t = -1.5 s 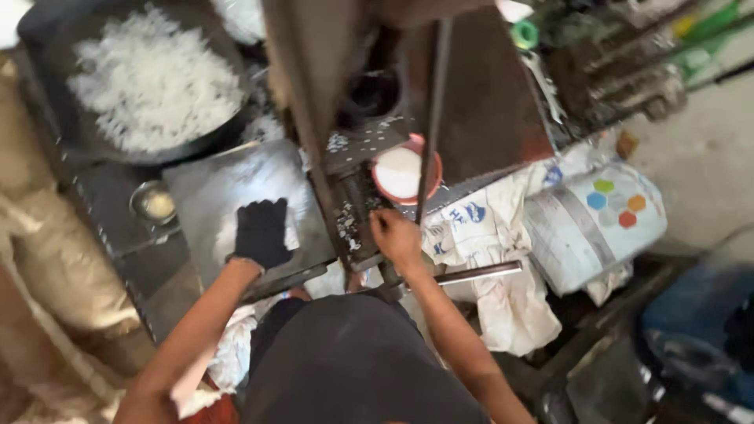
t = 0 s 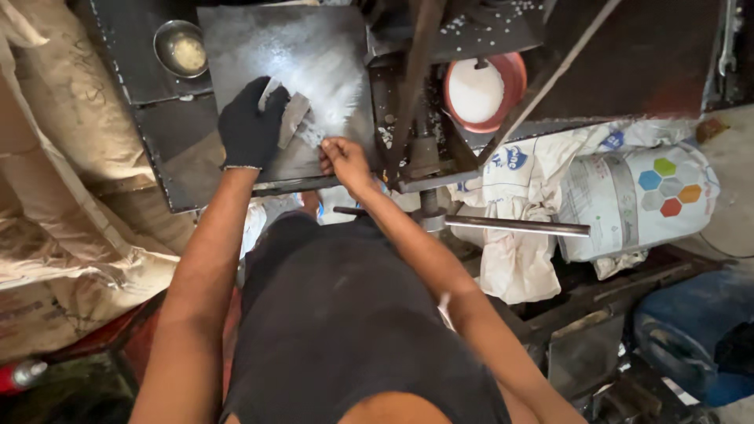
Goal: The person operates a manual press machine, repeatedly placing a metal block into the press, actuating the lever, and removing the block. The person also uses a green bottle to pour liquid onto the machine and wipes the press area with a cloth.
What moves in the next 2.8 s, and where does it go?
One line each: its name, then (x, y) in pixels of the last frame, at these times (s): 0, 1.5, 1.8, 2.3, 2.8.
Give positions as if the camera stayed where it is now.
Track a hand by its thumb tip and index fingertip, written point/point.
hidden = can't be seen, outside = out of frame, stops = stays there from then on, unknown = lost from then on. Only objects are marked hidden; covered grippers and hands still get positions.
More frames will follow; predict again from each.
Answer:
metal mold block with pins: (273, 99) (291, 111) (288, 107) (213, 160) (209, 219)
flat rectangular metal mold block: (293, 120) (331, 103) stops
left hand: (281, 93)/(267, 81) (297, 149)/(281, 58) (297, 134)/(286, 73) (180, 142)/(199, 136) (173, 216)/(199, 199)
right hand: (324, 145)/(319, 149) (415, 141)/(415, 129) (386, 155)/(384, 143) (255, 116)/(250, 106) (186, 83)/(182, 23)

